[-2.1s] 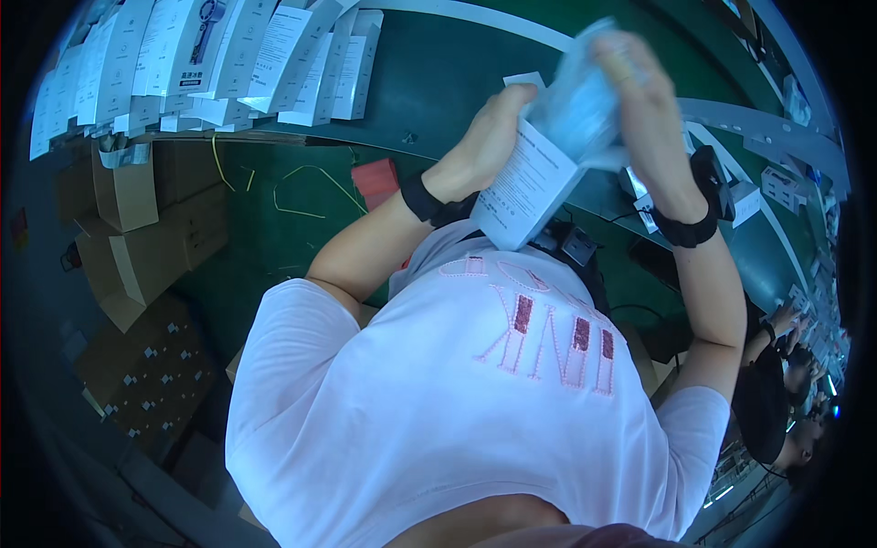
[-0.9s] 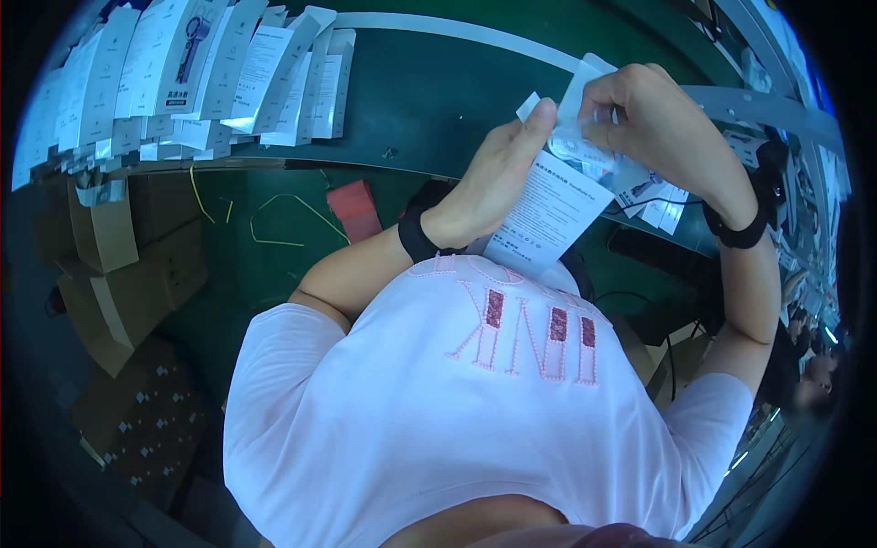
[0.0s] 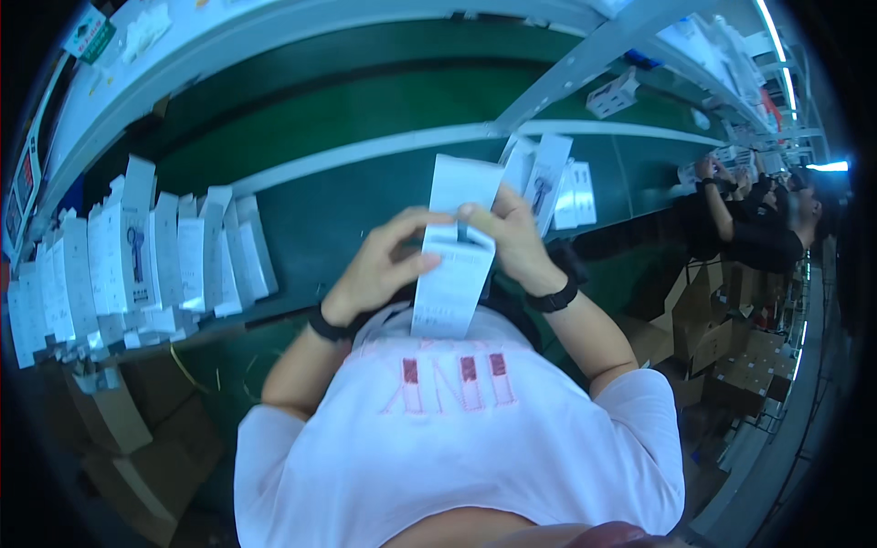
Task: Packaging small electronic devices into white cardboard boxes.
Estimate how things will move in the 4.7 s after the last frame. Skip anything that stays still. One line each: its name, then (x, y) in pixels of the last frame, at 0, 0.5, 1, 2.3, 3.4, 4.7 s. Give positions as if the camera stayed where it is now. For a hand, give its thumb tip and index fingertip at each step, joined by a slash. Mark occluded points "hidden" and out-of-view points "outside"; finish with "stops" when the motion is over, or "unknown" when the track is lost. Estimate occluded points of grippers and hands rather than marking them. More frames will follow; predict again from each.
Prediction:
white cardboard product box: (454, 267) (492, 272) (624, 194) (633, 167) stops
white cardboard product box: hidden hidden hidden (434, 196) (399, 209) (399, 209)
left hand: (437, 261)/(449, 223) (489, 248)/(494, 204) (618, 190)/(592, 132) (445, 178)/(409, 144) (405, 205)/(355, 185) (428, 212)/(376, 144)
right hand: (463, 211)/(459, 174) (527, 242)/(508, 219) (644, 169)/(640, 159) (572, 158)/(579, 152) (454, 147)/(449, 109) (450, 174)/(439, 143)

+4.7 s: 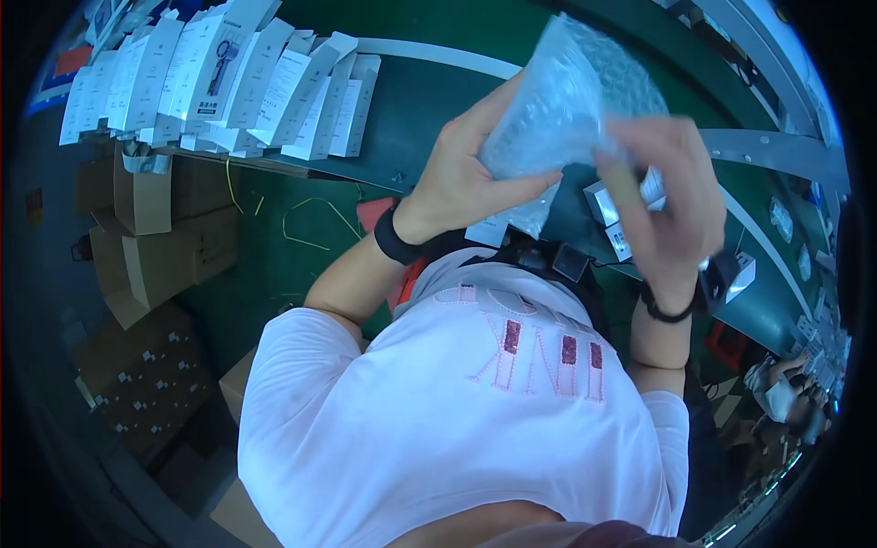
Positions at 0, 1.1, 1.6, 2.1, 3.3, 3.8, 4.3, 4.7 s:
bubble-wrapped blue handheld fan: (562, 110) (577, 157) (500, 197) (525, 189) (552, 138) (535, 115) (523, 158) (504, 140)
left hand: (549, 184)/(537, 79) (560, 234)/(556, 116) unknown
right hand: (599, 166)/(610, 127) (564, 243)/(573, 214) (554, 235)/(548, 209) (524, 277)/(539, 251) (543, 222)/(536, 217) (525, 193)/(547, 143) (525, 183)/(529, 135) (561, 202)/(570, 152)

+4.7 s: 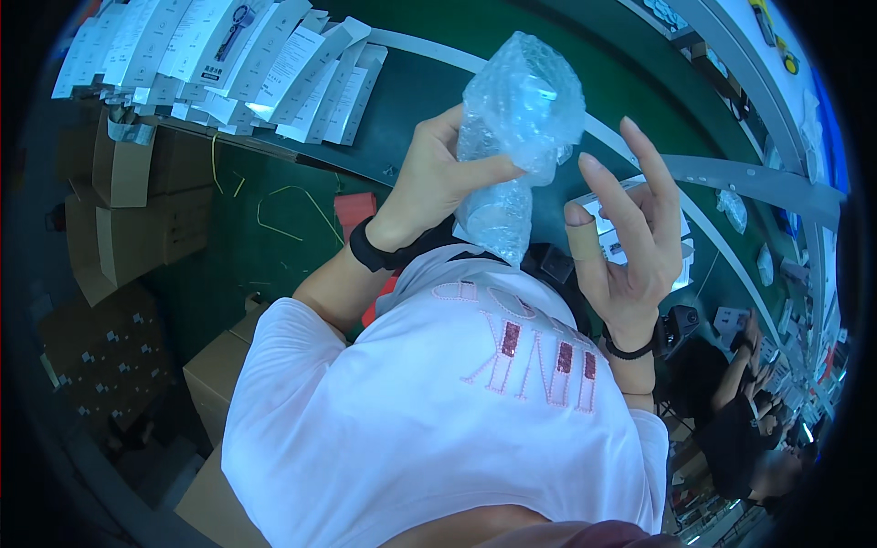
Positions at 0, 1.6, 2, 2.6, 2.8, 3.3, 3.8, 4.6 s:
bubble-wrapped blue handheld fan: (513, 144) (422, 112) stops
bubble-wrapped blue handheld fan: (732, 208) (732, 208) (732, 208) (732, 208) (732, 208) (738, 213) (784, 334) (702, 292)

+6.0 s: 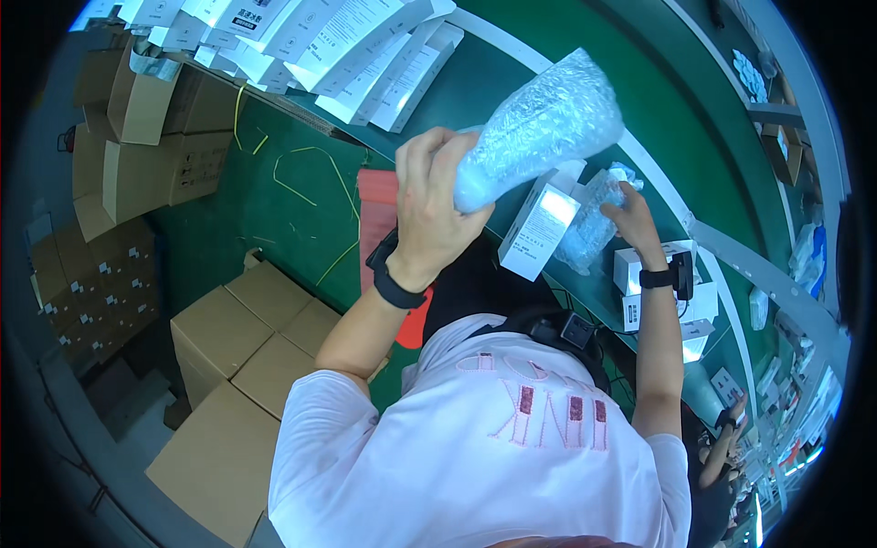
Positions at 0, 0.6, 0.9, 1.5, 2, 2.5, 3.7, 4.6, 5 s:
white cardboard product box: (540, 226) (540, 226) (540, 226) (534, 296) (624, 309) (650, 294) (663, 318) (639, 348) (617, 328)
bubble-wrapped blue handheld fan: (541, 130) (462, 102) (463, 110) stops
bubble-wrapped blue handheld fan: (589, 223) (656, 266) (745, 334) (736, 381) (755, 369) (716, 331) (665, 345) (661, 355) (672, 352)
left hand: (479, 188)/(471, 135) (461, 143)/(432, 111) (541, 177)/(501, 136) (531, 223)/(558, 232) (637, 313)/(643, 254) (651, 295)/(668, 228) (652, 337)/(686, 260) (621, 354)/(673, 294) (595, 312)/(638, 262)
right hand: (604, 208)/(616, 185) (634, 236)/(626, 244) (701, 274)/(688, 263) (786, 317)/(776, 329) unknown

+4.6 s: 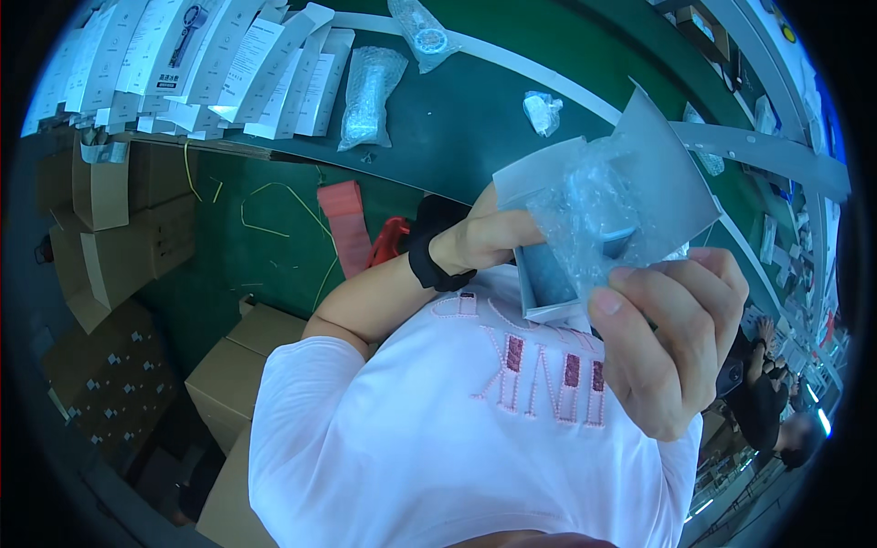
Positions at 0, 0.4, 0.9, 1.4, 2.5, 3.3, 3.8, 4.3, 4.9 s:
white cardboard product box: (582, 233) (556, 226) (415, 147) (476, 230) (536, 258) (547, 241) (630, 287) (709, 284) (722, 272)
small plastic accessory bag: (543, 111) (543, 111) (535, 107) (524, 217) (586, 213) hidden hidden hidden hidden
bubble-wrapped blue handheld fan: (592, 219) (567, 184) (407, 154) hidden hidden hidden hidden hidden hidden
left hand: (543, 230)/(585, 161) (509, 205)/(546, 151) (411, 148)/(400, 120) (482, 120)/(524, 134) (553, 162)/(579, 178) (516, 261)/(563, 188) (603, 284)/(621, 203) (662, 282)/(675, 231) (686, 236)/(687, 192)
right hand: (599, 298)/(612, 292) (633, 239)/(650, 212) (537, 111)/(551, 92) (580, 205)/(565, 180) (606, 209)/(602, 186) (597, 238)/(596, 178) (643, 262)/(636, 234) (675, 281)/(678, 251) (703, 271)/(714, 240)

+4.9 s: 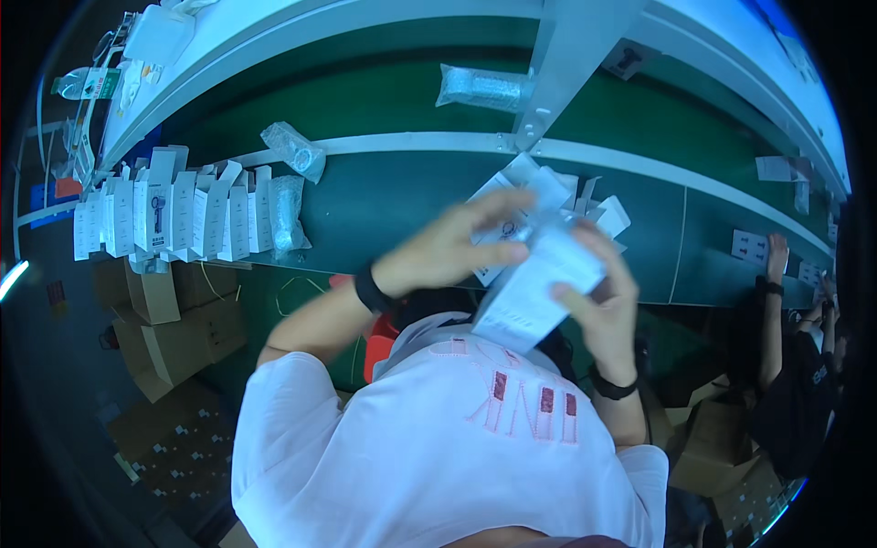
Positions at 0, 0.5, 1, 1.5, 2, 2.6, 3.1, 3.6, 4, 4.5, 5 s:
white cardboard product box: (539, 285) (652, 245) (652, 245) (652, 245) (652, 245) (652, 245) hidden hidden hidden hidden hidden
bubble-wrapped blue handheld fan: (482, 88) (481, 93) (324, 233) (221, 251) (225, 240) (325, 199) (511, 293) (535, 310) (469, 273) (446, 274) (522, 206)
white cardboard product box: (628, 58) (628, 58) (628, 58) (628, 58) (628, 58) (628, 58) (550, 50) (512, 61) (460, 164) (422, 230) (417, 210)
left hand: (517, 250)/(523, 191) (445, 118)/(447, 81) (383, 303)/(356, 220) (291, 315)/(283, 233) (290, 250)/(234, 214) (332, 284)/(329, 213) (511, 44)/(515, 15) (491, 75)/(470, 38) (378, 197)/(332, 129) (350, 208)/(379, 214) (333, 251)/(309, 201)
right hand: (577, 282)/(595, 230) (700, 214)/(725, 208) (368, 298)/(316, 278) (251, 302)/(206, 297) (270, 281)/(216, 269) (302, 270)/(408, 95) (574, 281)/(569, 258) (597, 289)/(591, 262) (538, 206)/(521, 188) (485, 170)/(466, 162) (575, 114)/(550, 103)

